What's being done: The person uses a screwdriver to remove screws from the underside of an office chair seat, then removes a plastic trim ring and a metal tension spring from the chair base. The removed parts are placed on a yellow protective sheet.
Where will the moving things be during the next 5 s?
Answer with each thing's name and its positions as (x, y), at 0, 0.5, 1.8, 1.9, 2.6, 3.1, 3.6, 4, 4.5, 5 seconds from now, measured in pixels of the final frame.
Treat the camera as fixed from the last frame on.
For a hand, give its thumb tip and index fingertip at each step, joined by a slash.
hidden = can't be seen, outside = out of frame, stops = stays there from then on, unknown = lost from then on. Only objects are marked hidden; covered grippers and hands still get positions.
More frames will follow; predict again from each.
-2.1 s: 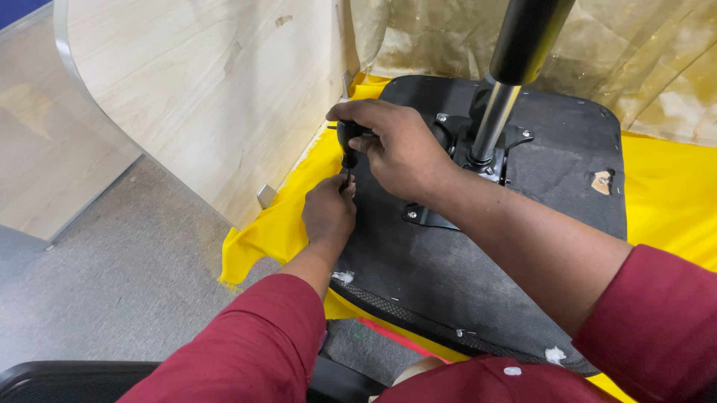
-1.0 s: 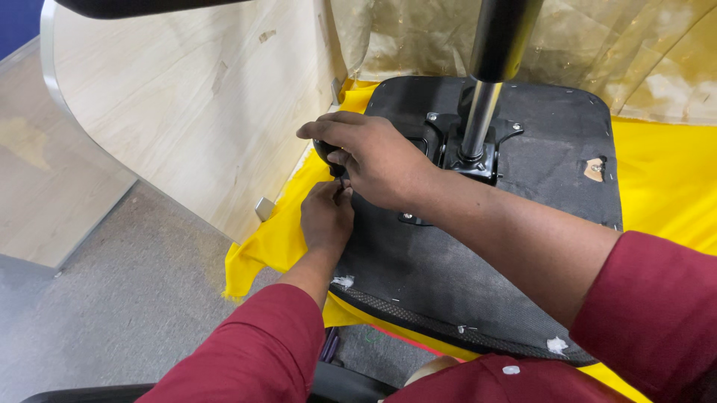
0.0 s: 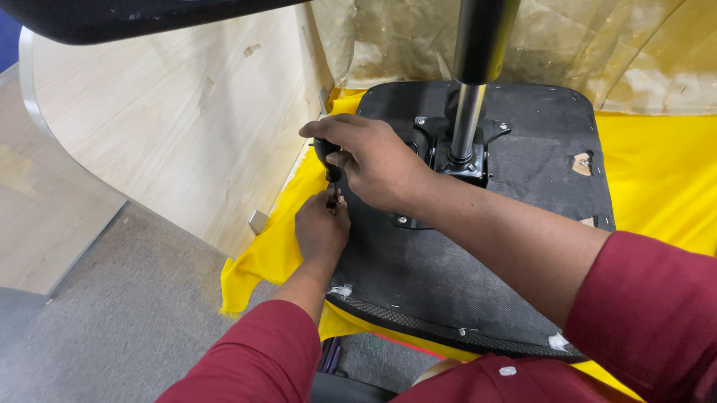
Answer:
large black-handled screwdriver: (332, 170) (333, 167) (335, 166) (331, 172) (329, 189) (329, 181) (324, 176) (327, 170) (334, 167) (338, 148)
right hand: (334, 156)/(305, 130) (340, 151)/(309, 123) (345, 154)/(313, 126) (347, 160)/(305, 136) (335, 189)/(301, 181) (328, 176)/(304, 156) (310, 161)/(295, 142) (322, 142)/(299, 133) (305, 161)/(327, 126) (329, 131)/(329, 99)

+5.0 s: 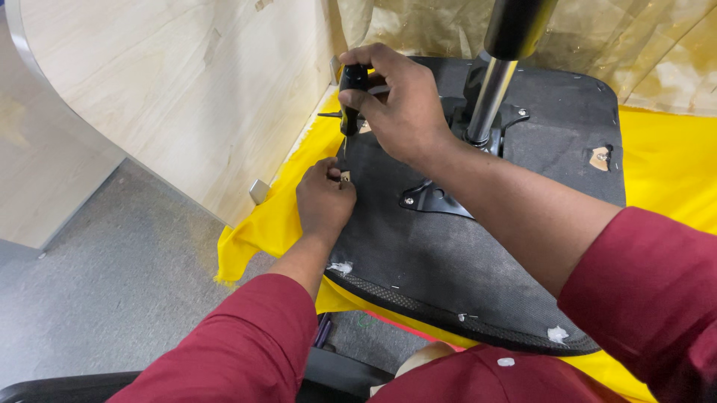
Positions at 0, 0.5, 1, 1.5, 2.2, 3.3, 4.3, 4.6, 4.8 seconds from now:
large black-handled screwdriver: (350, 116) (345, 126) (348, 133) (428, 150) (614, 204) outside outside outside outside
small metal screw: (341, 182) (338, 181) (341, 183) (343, 179) hidden (701, 314) hidden hidden hidden
left hand: (342, 181)/(334, 160) (344, 179)/(338, 168) (344, 181)/(339, 169) (348, 175)/(350, 165) (432, 179)/(428, 156) (716, 317)/(707, 305) outside outside (712, 269)/(691, 232)
right hand: (341, 97)/(344, 61) (341, 107)/(339, 70) (344, 111)/(341, 78) (431, 132)/(436, 95) (627, 187)/(652, 149) outside outside outside outside

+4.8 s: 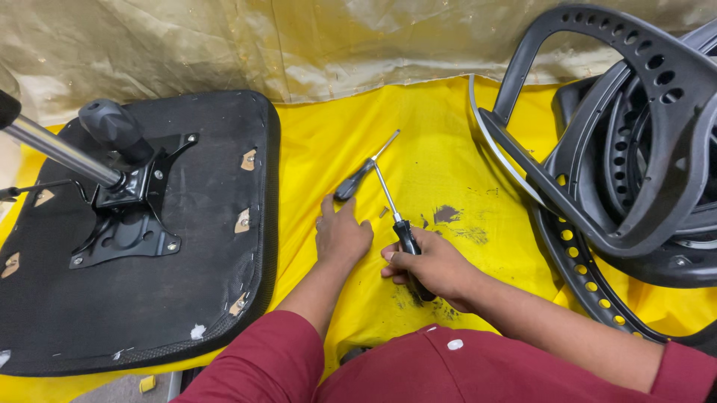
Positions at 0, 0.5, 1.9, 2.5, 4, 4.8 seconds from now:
large black-handled screwdriver: (403, 232) (490, 213) (689, 200) (657, 184) (395, 229) (368, 258)
small black-handled screwdriver: (364, 169) (332, 167) stops
black plastic loop armrest: (603, 123) (603, 123) (620, 107) (621, 82) (336, 157) (299, 183)
left hand: (364, 224)/(351, 199) (401, 219)/(367, 177) (584, 210)/(552, 168) (555, 184)/(519, 151) (287, 203)/(318, 198) (269, 224)/(271, 224)
right hand: (387, 254)/(391, 252) (458, 217)/(455, 230) (644, 196)/(689, 161) (607, 187)/(682, 134) (374, 248)/(380, 216) (337, 269)/(331, 235)

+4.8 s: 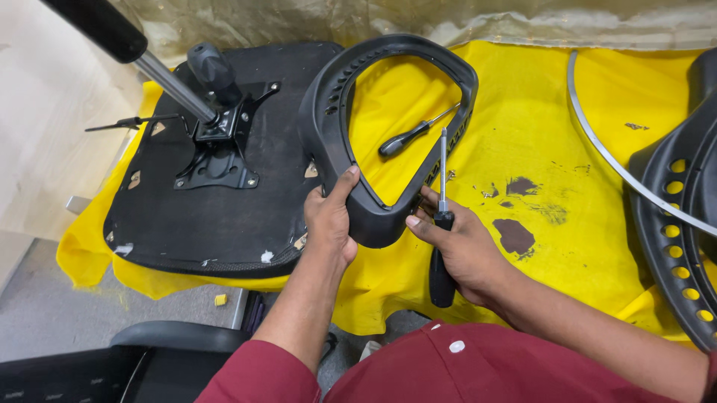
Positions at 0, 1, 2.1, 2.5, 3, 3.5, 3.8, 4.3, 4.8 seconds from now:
large black-handled screwdriver: (444, 218) (458, 211) (641, 160) (574, 175) (505, 187) (468, 183) (454, 186) (430, 190) (434, 174)
black plastic loop armrest: (387, 134) (355, 146) (349, 150) stops
curved silver trim strip: (661, 203) (661, 203) (609, 172) (583, 218) (522, 208) (475, 190) (458, 183) (404, 175) (401, 154)
left hand: (354, 169)/(354, 173) (406, 210)/(398, 184) (559, 192)/(562, 174) (542, 167)/(541, 161) (465, 155)/(445, 150) (402, 160)/(390, 155) (373, 165)/(364, 163) (334, 171)/(326, 171) (357, 170)/(350, 171)
right hand: (411, 222)/(409, 191) (425, 218)/(427, 206) (622, 171)/(641, 160) (555, 185)/(570, 182) (491, 196)/(502, 192) (455, 192)/(457, 177) (444, 192)/(444, 186) (416, 195)/(417, 175) (412, 188)/(418, 146)

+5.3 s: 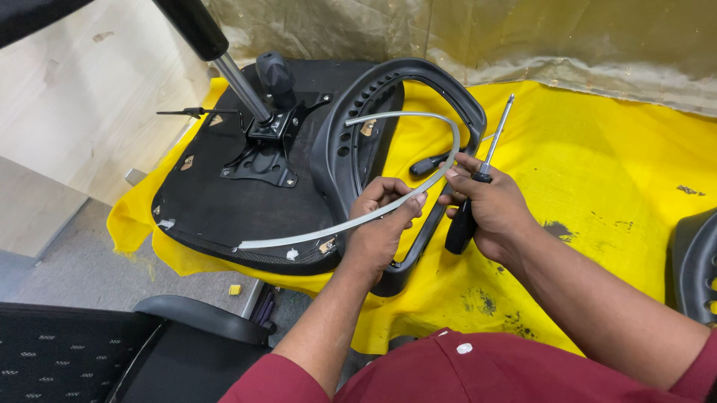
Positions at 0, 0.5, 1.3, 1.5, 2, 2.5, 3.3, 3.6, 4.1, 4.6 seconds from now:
large black-handled screwdriver: (481, 178) (511, 171) (530, 162) (530, 165) (529, 166) (515, 168) (459, 182) (521, 165) (507, 187) (488, 186)
curved silver trim strip: (431, 181) (459, 170) (412, 155) (401, 155) (386, 133) (366, 60) (411, 114) (490, 101) (480, 120) (478, 103)
left hand: (421, 198)/(413, 195) (407, 193)/(400, 188) (368, 186)/(368, 180) (364, 190)/(369, 181) (357, 181)/(354, 167) (366, 144)/(352, 118) (415, 157)/(412, 119) (342, 176)/(338, 161) (338, 191)/(338, 181) (362, 192)/(365, 184)
right hand: (452, 173)/(454, 157) (481, 163)/(494, 143) (518, 133)/(518, 123) (510, 143)/(524, 124) (512, 144)/(506, 134) (486, 154)/(490, 141) (425, 188)/(421, 179) (484, 162)/(481, 154) (476, 177)/(474, 172) (457, 176)/(460, 175)

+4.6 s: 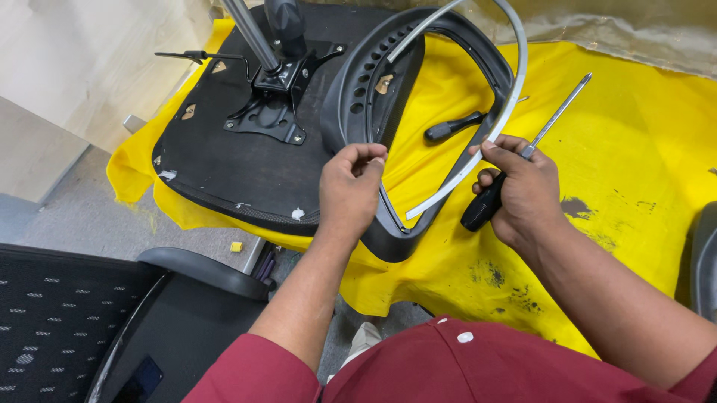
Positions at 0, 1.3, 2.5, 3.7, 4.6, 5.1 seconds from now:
large black-handled screwdriver: (521, 159) (559, 155) (535, 136) (547, 170) outside outside
curved silver trim strip: (522, 62) (521, 140) (468, 134) (434, 53) outside outside
left hand: (382, 158)/(385, 150) (337, 135)/(294, 124) (416, 180)/(415, 161) (438, 111)/(432, 86) outside outside
right hand: (487, 145)/(490, 145) (540, 133)/(539, 132) (512, 118)/(504, 107) (518, 160)/(508, 147) outside outside

